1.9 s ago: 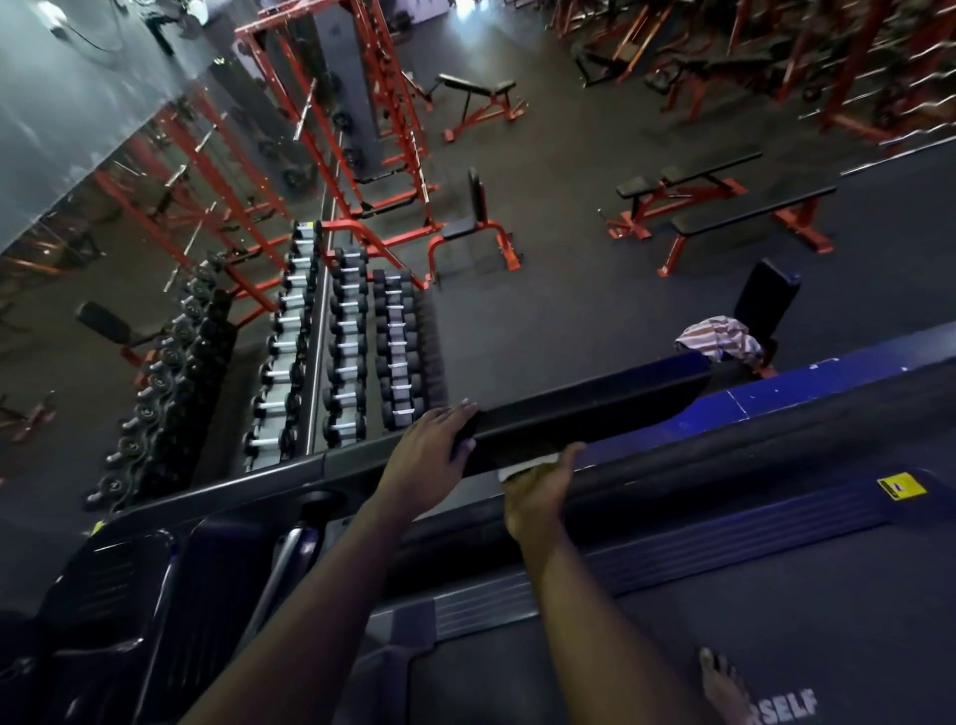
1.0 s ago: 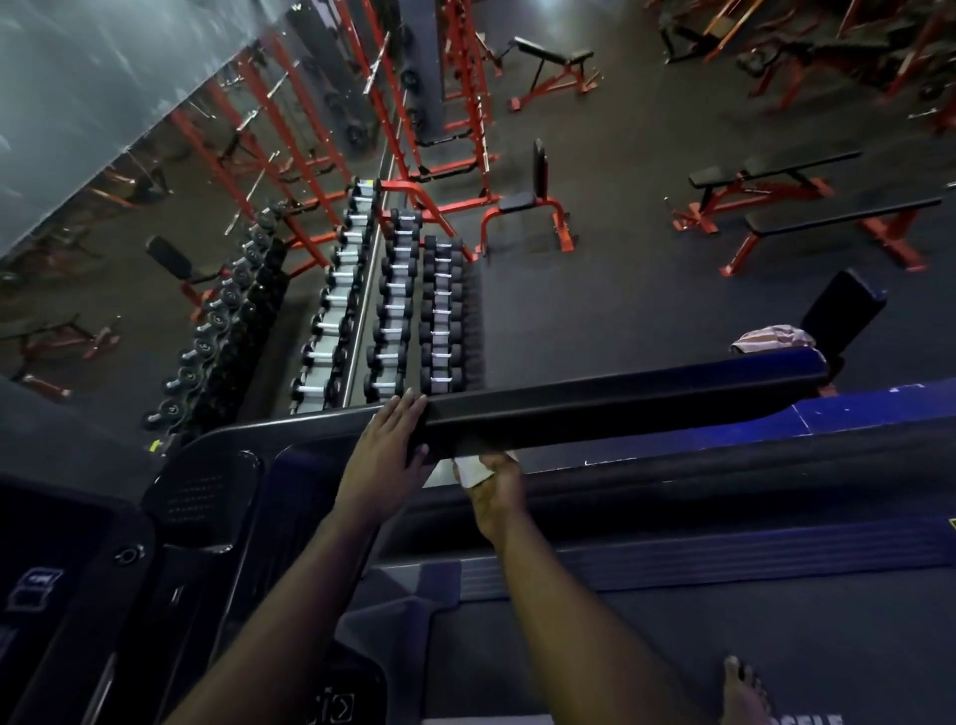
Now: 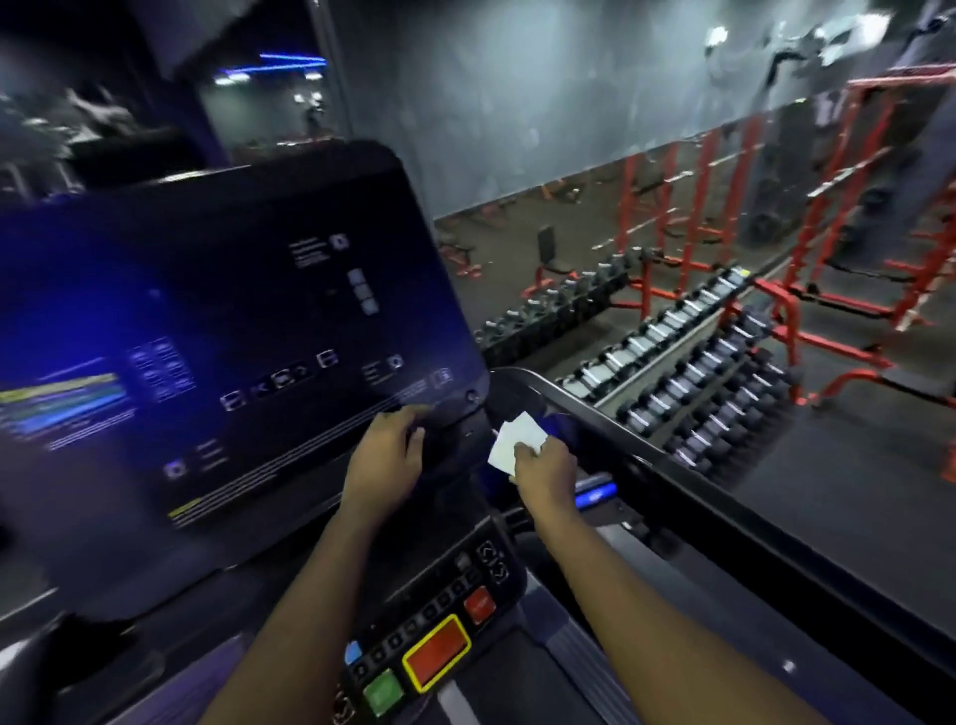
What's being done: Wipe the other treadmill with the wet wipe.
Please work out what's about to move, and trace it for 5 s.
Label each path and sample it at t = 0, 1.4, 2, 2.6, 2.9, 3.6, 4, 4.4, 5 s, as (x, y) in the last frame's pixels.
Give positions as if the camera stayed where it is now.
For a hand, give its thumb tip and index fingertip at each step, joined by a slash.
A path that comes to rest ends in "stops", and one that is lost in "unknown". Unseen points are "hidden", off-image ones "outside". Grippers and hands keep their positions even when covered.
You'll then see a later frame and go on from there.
white wet wipe: (517, 444) (490, 419) (418, 476) (317, 542) (251, 581) (141, 648) (140, 657) (302, 562) (487, 427)
left hand: (416, 431)/(426, 410) (363, 493)/(381, 440) (240, 579)/(268, 509) (86, 651)/(109, 561) (70, 647)/(91, 562) outside/(24, 687) (24, 724)/(32, 663) (68, 607)/(48, 547) (304, 498)/(295, 454)
right hand: (526, 450)/(527, 450) (472, 429)/(483, 426) (385, 471)/(405, 482) (244, 545)/(299, 546) (182, 595)/(253, 574) outside/(129, 636) outside/(138, 645) (230, 571)/(314, 548) (433, 454)/(479, 433)

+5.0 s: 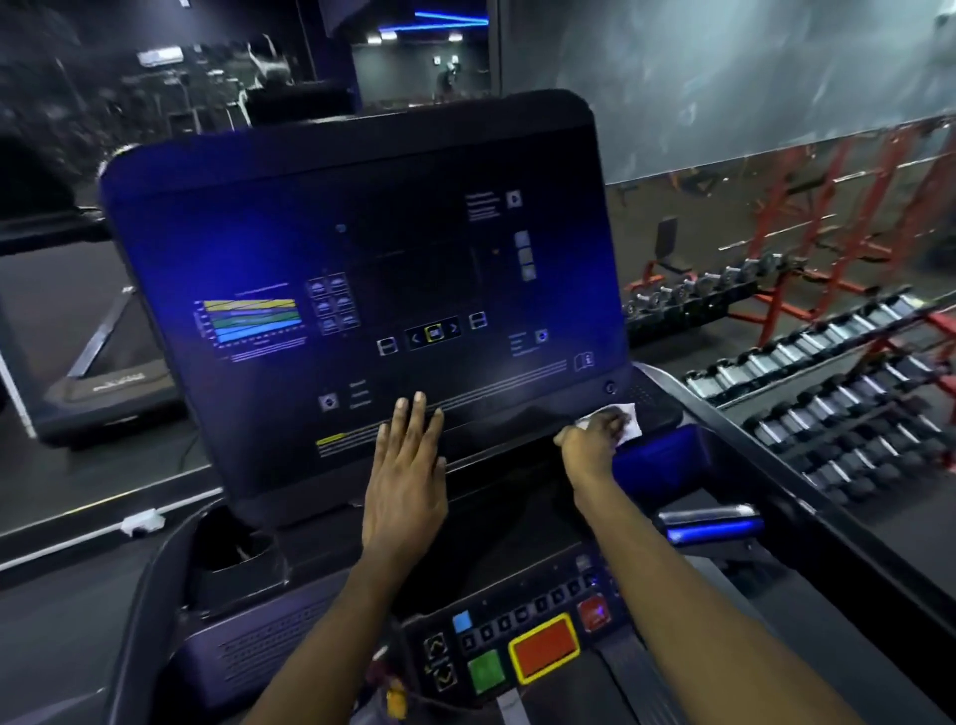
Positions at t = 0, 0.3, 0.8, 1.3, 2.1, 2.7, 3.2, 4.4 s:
white wet wipe: (615, 423) (630, 394) (592, 394) (621, 361) (581, 399) (536, 420) (495, 445) (327, 515)
left hand: (431, 456)/(429, 411) (441, 460)/(437, 409) (439, 465)/(433, 408) (454, 420)/(444, 365) (412, 462)/(428, 392) (360, 477)/(370, 408) (309, 489)/(310, 425) (241, 540)/(212, 476)
right hand: (553, 440)/(602, 428) (599, 417)/(591, 405) (557, 397)/(598, 383) (576, 358)/(628, 360) (520, 386)/(587, 397) (472, 421)/(542, 415) (417, 444)/(496, 437) (341, 550)/(313, 510)

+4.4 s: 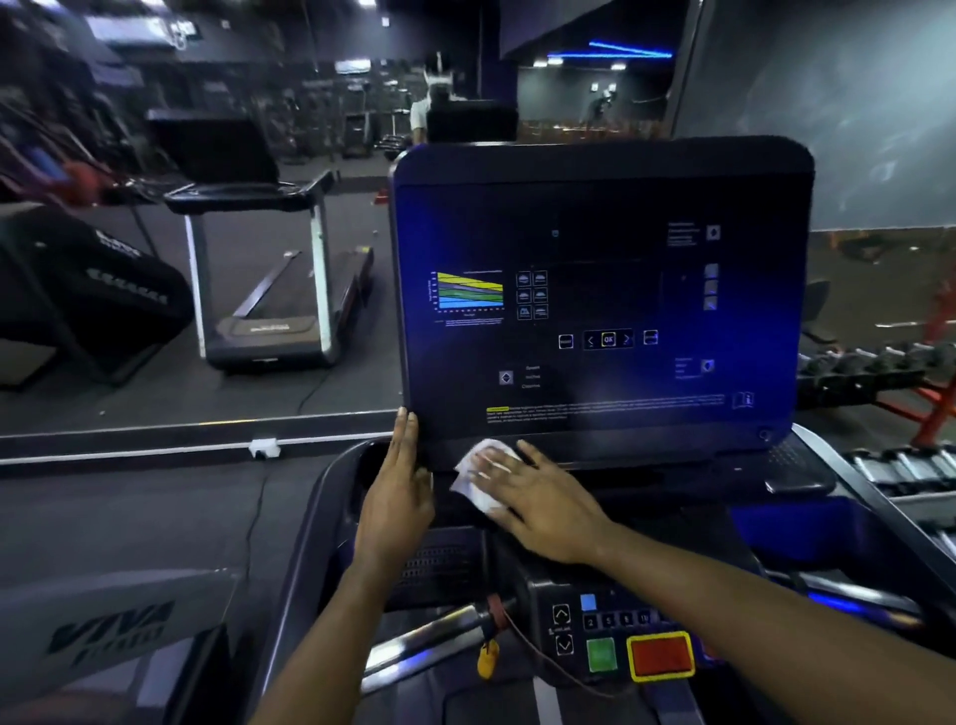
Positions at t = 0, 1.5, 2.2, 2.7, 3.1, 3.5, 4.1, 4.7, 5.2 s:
white wet wipe: (484, 472) (403, 350) (395, 226) (421, 165) (401, 161) (473, 156) (606, 154) (704, 154) (801, 212)
left hand: (417, 471)/(410, 412) (411, 436)/(408, 417) (405, 332)/(413, 321) (396, 237)/(404, 217) (397, 248)/(398, 217) (404, 218)/(402, 186) (533, 164)/(523, 136) (613, 156)/(592, 146) (635, 154)/(592, 152)
right hand: (492, 506)/(472, 465) (408, 373)/(399, 357) (397, 248)/(390, 229) (432, 164)/(437, 131) (411, 176)/(408, 144) (492, 153)/(496, 133) (620, 149)/(625, 131) (720, 158)/(722, 135) (827, 214)/(799, 233)

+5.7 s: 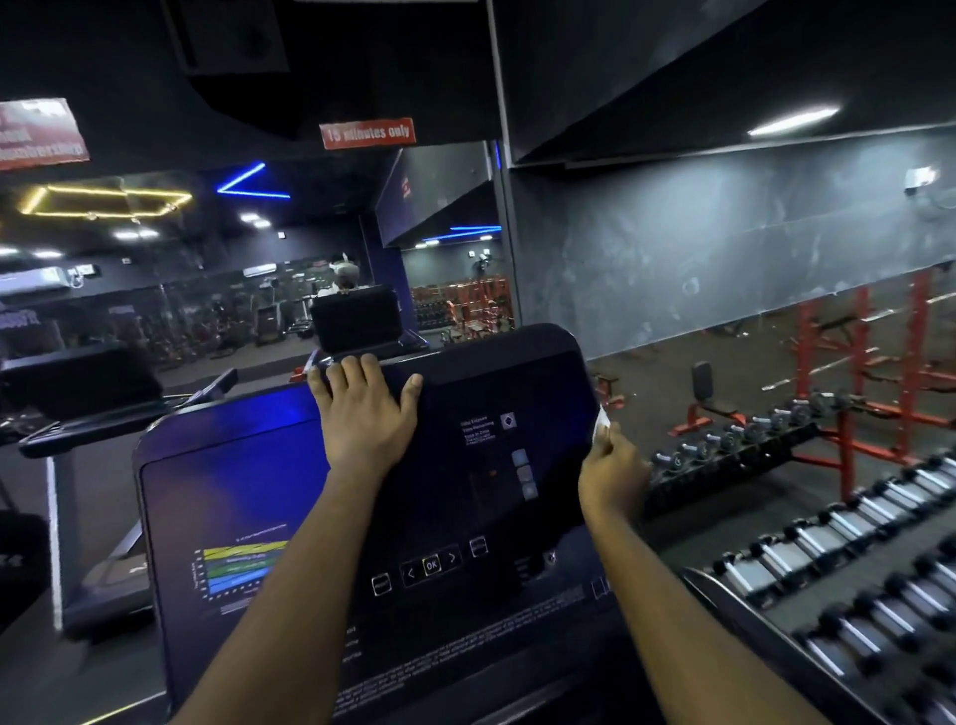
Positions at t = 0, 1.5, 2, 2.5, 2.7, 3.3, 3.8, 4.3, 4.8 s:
white wet wipe: (602, 425) (564, 388) (560, 386) (513, 389) (405, 452) (416, 438) (374, 435) (285, 438) (175, 462)
left hand: (412, 377)/(367, 372) (400, 389)/(367, 359) (397, 389)/(366, 360) (320, 388)/(306, 375) (300, 404)/(287, 386) (210, 423)/(220, 399) (170, 429)/(201, 401) (160, 442)/(184, 406) (136, 488)/(147, 432)
right hand: (608, 434)/(599, 447) (519, 398)/(572, 378) (513, 390)/(567, 375) (462, 402)/(519, 377) (361, 505)/(402, 440) (378, 477)/(420, 428) (326, 460)/(386, 423) (239, 467)/(297, 419) (145, 507)/(170, 443)

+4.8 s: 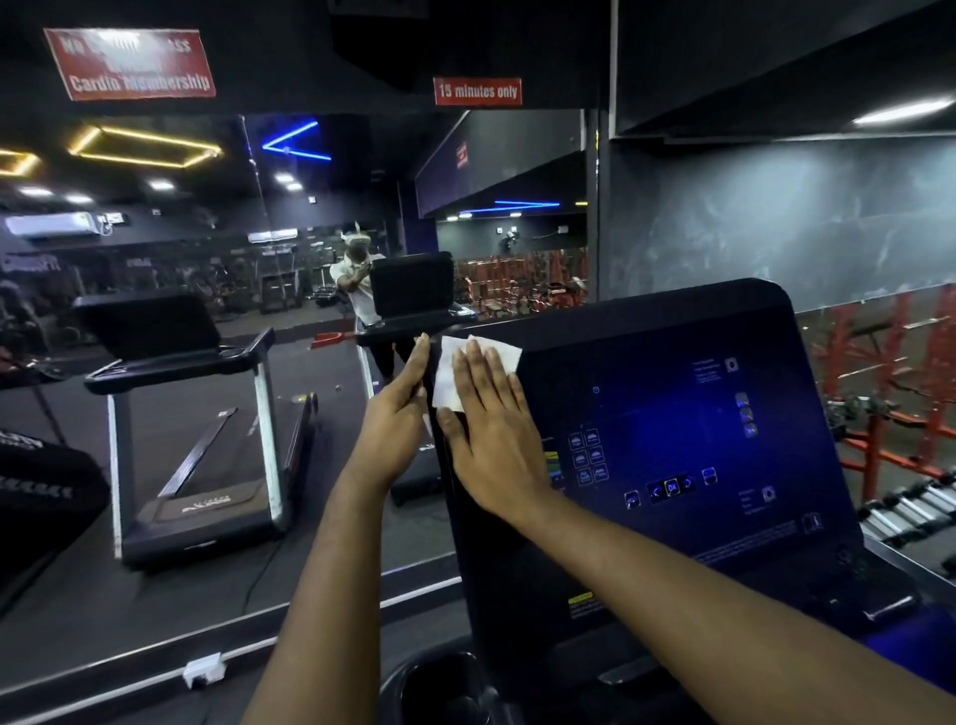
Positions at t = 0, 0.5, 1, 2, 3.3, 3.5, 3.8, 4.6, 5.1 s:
white wet wipe: (474, 369) (522, 381) (513, 405) (507, 586) (541, 522) (584, 395) (575, 360) (643, 381) (686, 438)
left hand: (420, 393)/(428, 343) (436, 444)/(427, 382) (434, 458)/(427, 393) (440, 466)/(430, 403) (442, 480)/(433, 417) (445, 476)/(433, 415) (454, 441)/(432, 395) (544, 358)/(522, 306) (558, 356)/(521, 307)
right hand: (450, 407)/(466, 352) (495, 418)/(522, 367) (487, 448)/(512, 392) (465, 636)/(509, 568) (505, 576)/(535, 507) (546, 421)/(590, 380) (538, 391)/(574, 343) (601, 405)/(643, 369) (633, 443)/(690, 424)

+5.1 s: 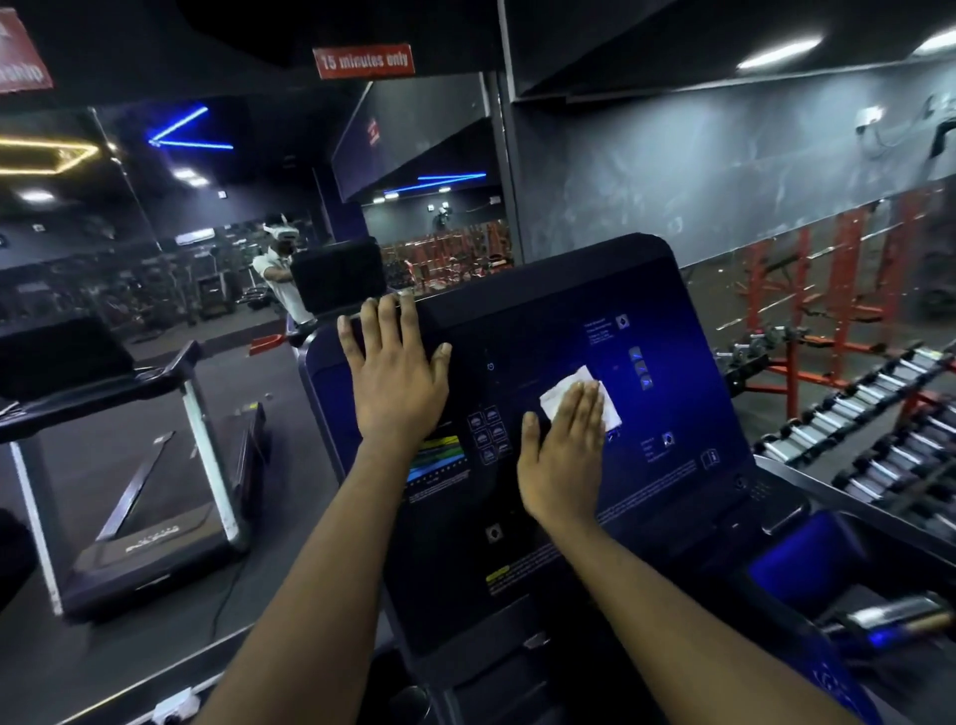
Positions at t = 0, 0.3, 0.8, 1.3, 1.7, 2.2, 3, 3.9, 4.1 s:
white wet wipe: (580, 401) (558, 469) (617, 490) (674, 476) (724, 444) (714, 375) (625, 299) (718, 394) (686, 327)
left hand: (442, 339)/(398, 293) (445, 344)/(397, 297) (447, 345)/(397, 300) (475, 363)/(427, 318) (554, 316)/(533, 278) (549, 302)/(534, 262) (535, 284)/(532, 261) (562, 279)/(527, 269) (565, 282)/(528, 267)
right hand: (530, 414)/(584, 386) (513, 502)/(563, 457) (559, 489)/(622, 478) (617, 458)/(681, 469) (671, 426)/(728, 437) (678, 377)/(717, 363) (598, 328)/(618, 283) (682, 410)/(715, 382) (650, 336)/(681, 314)

